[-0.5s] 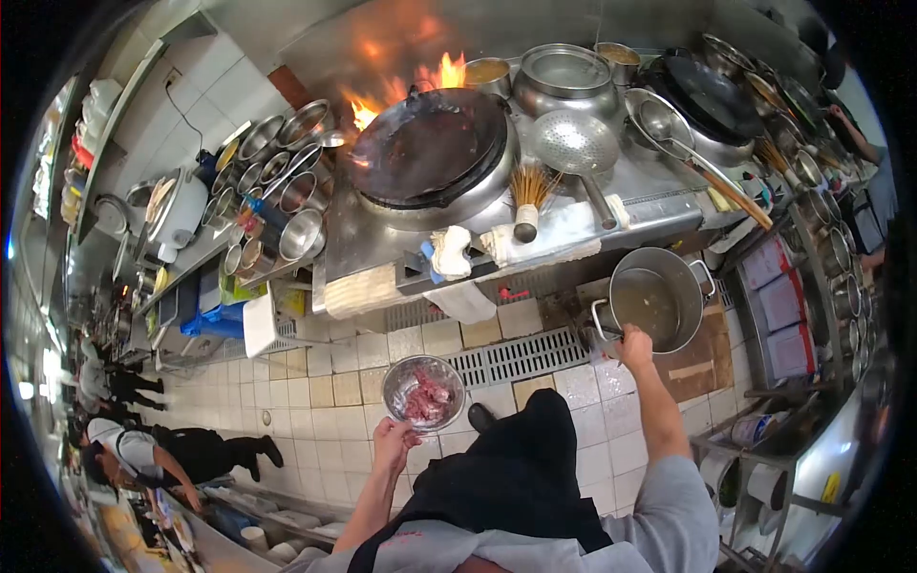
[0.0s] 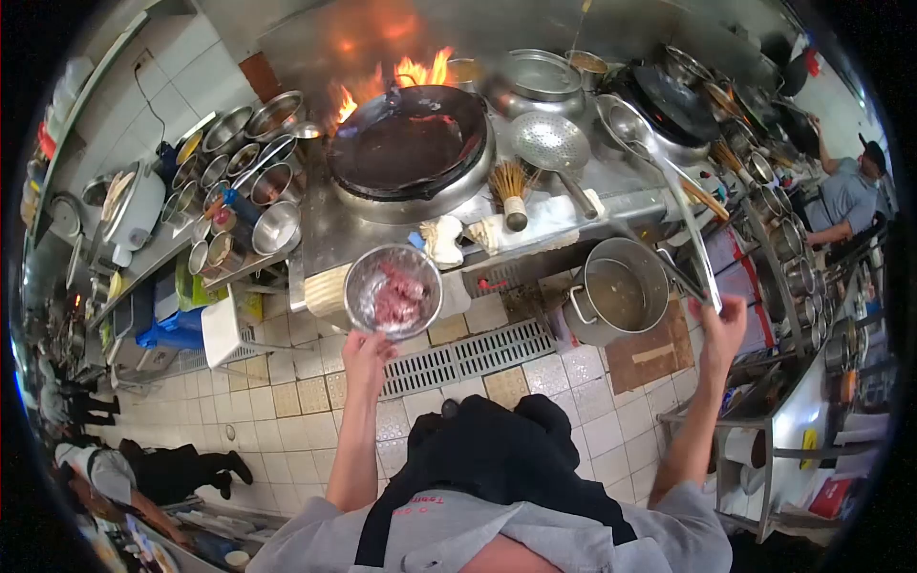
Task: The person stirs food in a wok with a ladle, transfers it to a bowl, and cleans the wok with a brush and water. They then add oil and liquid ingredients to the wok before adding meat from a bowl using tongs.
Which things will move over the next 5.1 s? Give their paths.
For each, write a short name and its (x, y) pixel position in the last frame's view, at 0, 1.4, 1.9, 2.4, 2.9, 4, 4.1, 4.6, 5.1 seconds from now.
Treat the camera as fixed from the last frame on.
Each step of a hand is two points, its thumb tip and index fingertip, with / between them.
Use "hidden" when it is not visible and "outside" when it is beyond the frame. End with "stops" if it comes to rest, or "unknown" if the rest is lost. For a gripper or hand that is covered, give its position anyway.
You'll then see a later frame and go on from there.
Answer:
small steel bowl: (393, 291) (349, 199) (350, 197) (350, 195) (351, 195) (341, 202) (349, 198) (349, 198) (360, 192)
long metal tongs: (665, 264) (415, 122) (411, 165) (424, 126) (421, 151) (417, 149) (411, 169) (435, 141) (410, 178)
raw meat slices: (397, 299) (352, 201) (349, 201) (352, 198) (351, 200) (340, 206) (349, 200) (351, 202) (358, 196)
left hand: (380, 330)/(376, 333) (357, 222)/(352, 231) (358, 222)/(352, 231) (356, 218)/(351, 227) (361, 224)/(354, 233) (351, 230)/(345, 239) (357, 227)/(350, 236) (357, 224)/(350, 233) (370, 219)/(362, 227)
right hand: (704, 302)/(711, 293) (447, 129)/(448, 122) (463, 155)/(455, 146) (460, 118)/(457, 111) (468, 140)/(460, 130) (467, 142)/(459, 127) (464, 164)/(454, 148) (466, 138)/(465, 131) (459, 171)/(449, 158)

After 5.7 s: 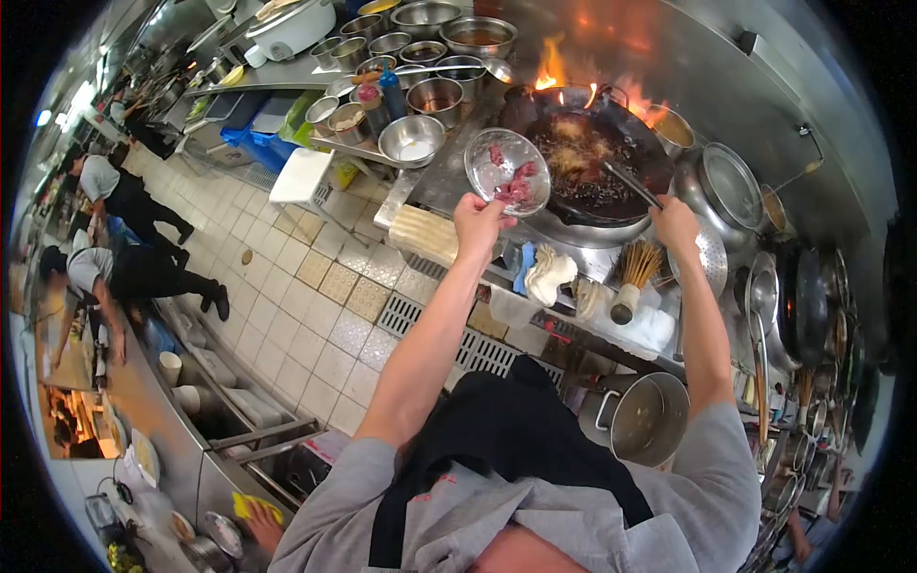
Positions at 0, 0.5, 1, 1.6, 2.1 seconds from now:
small steel bowl: (507, 172) (526, 174) (510, 177) (512, 173) (518, 181)
long metal tongs: (630, 185) (587, 210) (632, 182) (611, 203) (611, 195)
raw meat slices: (514, 183) (520, 187) (508, 196) (597, 155) (597, 155)
right hand: (654, 208)/(659, 197) (636, 244)/(637, 223) (656, 218)/(662, 205) (649, 245)/(650, 226) (650, 237)/(652, 217)

